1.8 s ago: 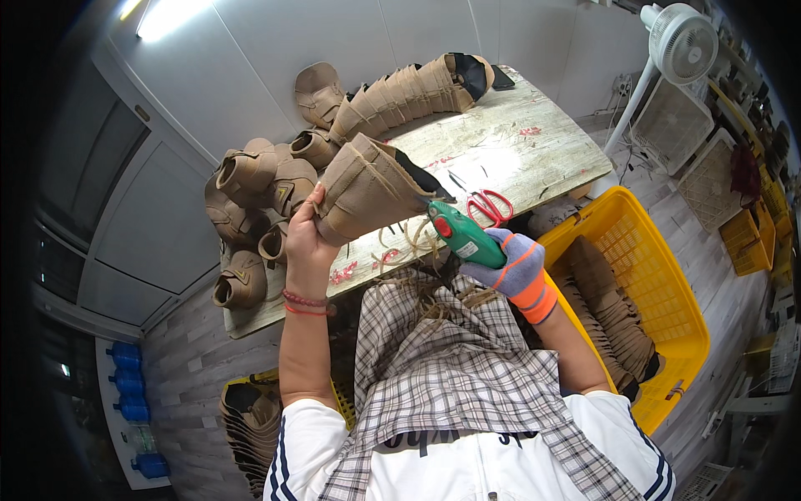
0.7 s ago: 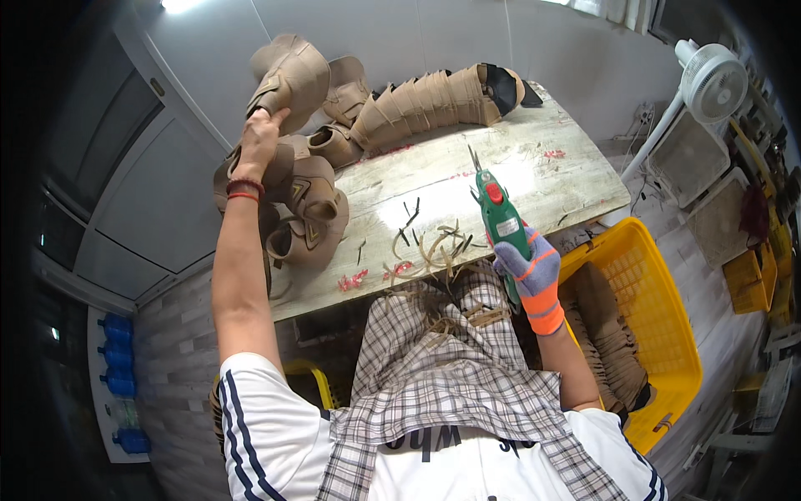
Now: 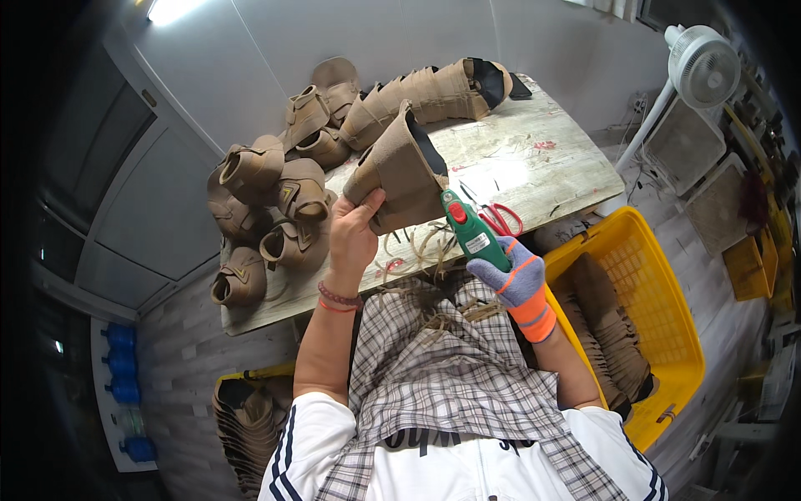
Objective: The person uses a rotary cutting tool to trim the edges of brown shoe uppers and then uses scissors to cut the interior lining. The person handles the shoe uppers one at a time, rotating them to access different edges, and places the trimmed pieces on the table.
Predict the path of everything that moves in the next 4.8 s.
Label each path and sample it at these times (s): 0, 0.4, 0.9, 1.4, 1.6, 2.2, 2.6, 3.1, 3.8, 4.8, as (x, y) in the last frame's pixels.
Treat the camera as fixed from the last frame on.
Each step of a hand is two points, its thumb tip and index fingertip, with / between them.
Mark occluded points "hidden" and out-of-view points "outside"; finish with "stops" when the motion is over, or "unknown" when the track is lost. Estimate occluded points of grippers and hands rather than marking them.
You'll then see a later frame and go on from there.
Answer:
green electric cutter: (473, 234) (483, 226) (508, 218) (502, 249) (499, 259) (486, 263) (483, 260) (474, 244) (499, 219) (509, 236)
brown shoe upper: (398, 175) (406, 162) (424, 177) (372, 193) (372, 201) (381, 203) (384, 201) (381, 172) (319, 105) (295, 120)
left hand: (376, 193)/(381, 170) (409, 222)/(409, 211) (405, 250)/(415, 239) (311, 176)/(337, 165) (316, 184)/(335, 176) (330, 188)/(349, 181) (336, 182)/(356, 173) (335, 180)/(354, 159) (319, 150)/(315, 143) (398, 143)/(394, 147)
right hand: (467, 265)/(484, 245) (479, 249)/(485, 243) (508, 228)/(501, 233) (499, 278)/(517, 255) (495, 288)/(517, 260) (483, 295)/(506, 261) (477, 293)/(501, 259) (467, 281)/(490, 247) (493, 242)/(499, 233) (504, 259)/(511, 251)

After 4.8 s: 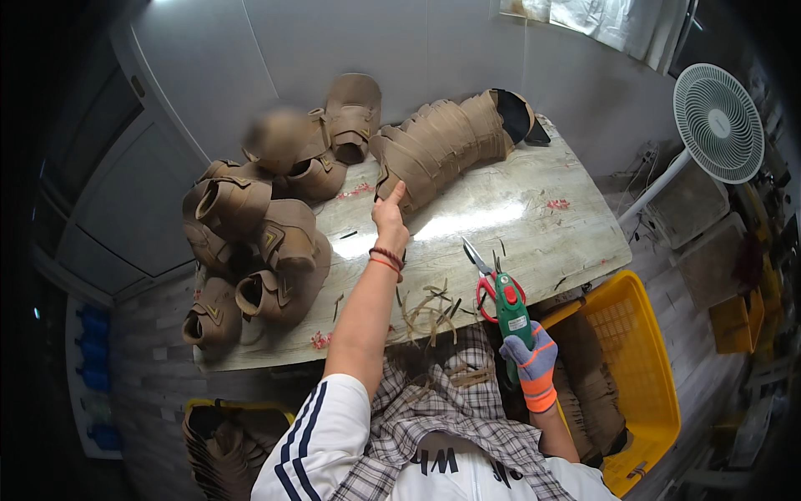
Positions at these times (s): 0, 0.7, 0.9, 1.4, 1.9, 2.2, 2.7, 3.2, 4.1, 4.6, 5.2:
green electric cutter: (512, 313) (476, 338) (476, 345) (502, 335) (531, 328) (518, 335) (486, 360) (487, 363) (474, 335) (514, 306) (532, 314)
brown shoe upper: (403, 173) (400, 264) (408, 266) (425, 255) (435, 278) (379, 283) (370, 273) (380, 276) (385, 252) (377, 171) (367, 127)
brown shoe upper: hidden hidden hidden hidden hidden hidden hidden hidden hidden (438, 190) (422, 175)
left hand: (401, 183)/(395, 183) (367, 288)/(365, 266) (386, 299)/(384, 274) (424, 332)/(425, 325) (411, 349)/(422, 339) (326, 292)/(354, 264) (311, 257)/(325, 252) (328, 256)/(346, 253) (357, 295)/(363, 257) (357, 236)/(354, 202) (417, 191)/(409, 200)
right hand: (503, 339)/(511, 328) (467, 369)/(487, 345) (467, 377)/(485, 351) (497, 355)/(498, 350) (533, 345)/(521, 339) (510, 366)/(521, 348) (479, 390)/(507, 360) (477, 392)/(506, 363) (465, 372)/(487, 338) (503, 333)/(507, 317) (521, 337)/(528, 329)

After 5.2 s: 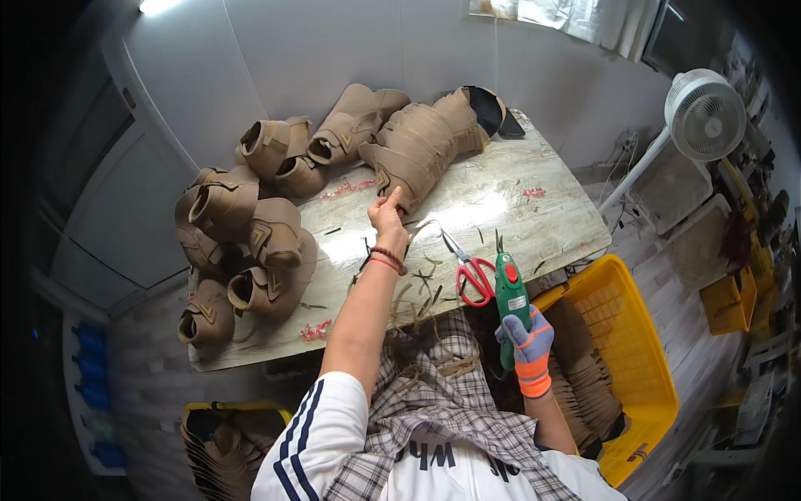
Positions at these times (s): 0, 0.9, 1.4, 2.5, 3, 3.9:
green electric cutter: (511, 296) (444, 330) (471, 323) (466, 339) (459, 341) (464, 330)
brown shoe upper: (400, 173) (369, 263) (397, 250) (343, 274) (353, 274) (290, 125)
left hand: (396, 188)/(389, 197) (352, 300)/(346, 277) (394, 325)/(394, 317) (287, 253)/(306, 247) (303, 249)/(321, 246) (278, 147)/(272, 129)
right hand: (501, 319)/(508, 311) (436, 360)/(453, 340) (466, 346)/(469, 336) (462, 369)/(487, 338) (452, 375)/(480, 339) (454, 362)/(472, 332)

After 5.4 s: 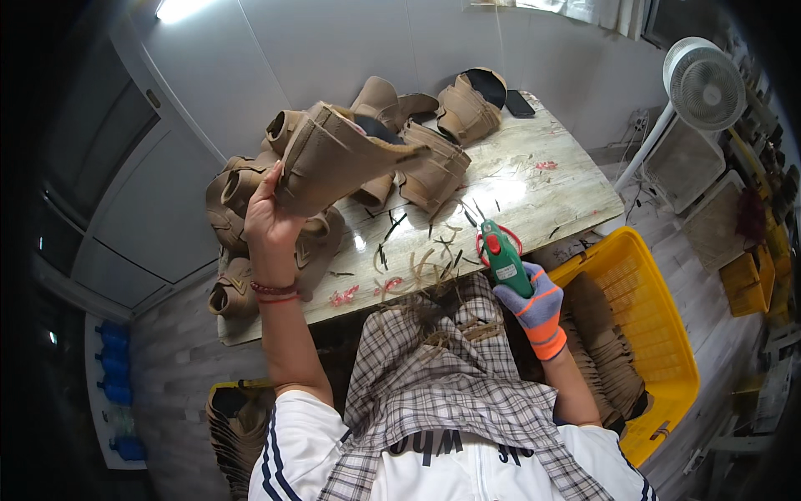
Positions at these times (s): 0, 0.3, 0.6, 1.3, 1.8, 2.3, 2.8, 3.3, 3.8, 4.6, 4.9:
green electric cutter: (503, 261) (492, 268) (489, 276) (479, 281) (473, 276) (468, 277) (476, 259) (491, 248) (501, 214) (466, 251) (470, 256)
brown shoe upper: (332, 163) (344, 212) (348, 217) (369, 218) (369, 212) (366, 215) (386, 203) (399, 197) (378, 166) (359, 186) (382, 193)
brown shoe upper: (365, 135) (379, 189) (386, 196) (413, 198) (413, 182) (409, 182) (418, 165) (431, 137) (412, 115) (369, 144) (369, 144)
left hand: (272, 169)/(286, 150) (283, 199)/(308, 187) (290, 200)/(317, 193) (315, 201)/(336, 190) (319, 220)/(339, 198) (322, 231)/(334, 205) (373, 258)/(377, 240) (387, 280)/(397, 271) (359, 245)/(362, 227) (324, 209)/(323, 185) (378, 240)/(378, 223)
right hand: (496, 288)/(515, 266) (485, 297)/(512, 268) (484, 306)/(507, 275) (472, 313)/(499, 279) (469, 312)/(487, 281) (471, 310)/(476, 285) (472, 286)/(479, 275) (483, 266)/(485, 256) (501, 227)/(497, 237) (462, 286)/(484, 261) (466, 288)/(478, 273)

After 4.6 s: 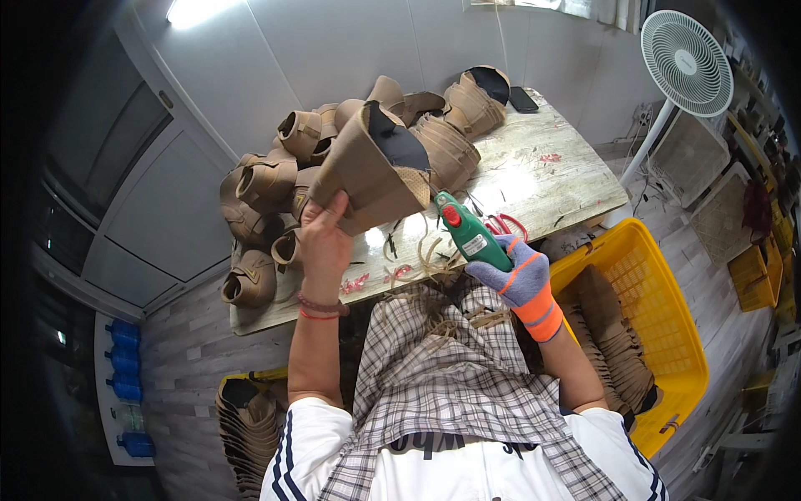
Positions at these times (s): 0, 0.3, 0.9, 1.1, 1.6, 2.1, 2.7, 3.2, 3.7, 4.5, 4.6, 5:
green electric cutter: (471, 235) (475, 239) (495, 233) (507, 228) (516, 251) (493, 275) (481, 275) (461, 265) (516, 259) (532, 265) (537, 261) (546, 243)
brown shoe upper: (369, 173) (391, 181) (415, 180) (425, 192) (368, 211) (372, 218) (382, 219) (369, 201) (320, 125) (340, 138) stops
nested bunch of brown shoe uppers: (447, 152) (447, 152) (447, 152) (447, 152) (447, 152) (447, 152) (447, 152) (447, 152) (447, 152) (452, 142) (453, 145) (439, 166)
left hand: (335, 195)/(335, 173) (387, 225)/(387, 208) (400, 259)/(410, 250) (393, 268)/(412, 256) (310, 195)/(336, 185) (314, 200)/(337, 193) (332, 198)/(353, 189) (330, 223)/(336, 198) (294, 132)/(278, 126) (453, 169)/(449, 166) (451, 176)/(447, 172) (352, 179)/(368, 173)
right hand: (467, 268)/(488, 245) (470, 268)/(482, 256) (493, 251)/(492, 250) (508, 244)/(500, 243) (510, 278)/(526, 260) (490, 305)/(512, 271) (476, 308)/(498, 274) (456, 302)/(475, 271) (510, 285)/(518, 272) (528, 282)/(533, 282) (531, 281)/(538, 277) (535, 267)/(553, 252)

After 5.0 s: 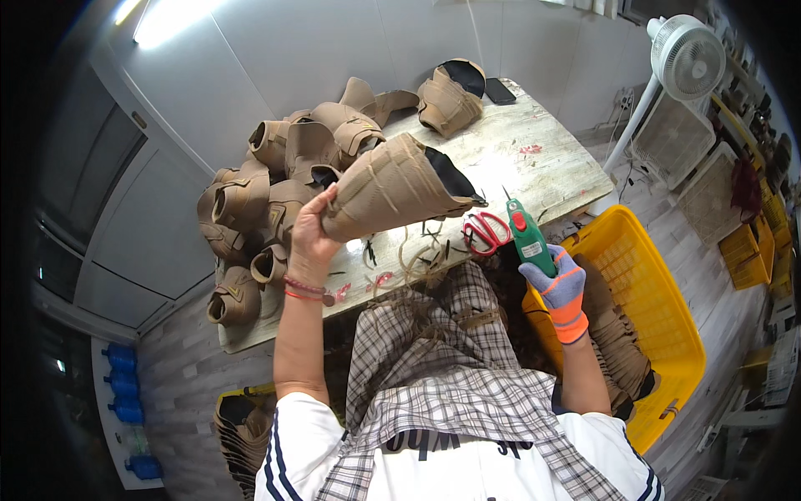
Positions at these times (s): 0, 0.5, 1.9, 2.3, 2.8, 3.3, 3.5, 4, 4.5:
green electric cutter: (529, 242) (495, 271) (481, 246) (487, 237) (510, 210) (516, 219) (489, 215) (501, 238) (496, 252)
nested bunch of brown shoe uppers: (392, 188) (357, 220) (397, 212) (399, 197) (398, 203) (354, 132) (347, 156) (366, 197) (370, 208)
left hand: (324, 190)/(340, 182) (285, 211)/(295, 204) (384, 275)/(382, 265) (388, 283)/(393, 273) (378, 288)/(381, 273) (345, 171)/(340, 159) (311, 176)/(316, 158) (294, 201)/(307, 194) (303, 205)/(320, 197)
right hand: (519, 268)/(537, 250) (491, 301)/(515, 273) (472, 276)/(488, 260) (483, 251)/(483, 249) (511, 220)/(508, 229) (508, 232)/(514, 238) (482, 242)/(501, 228) (493, 269)/(521, 239) (495, 282)/(515, 251)

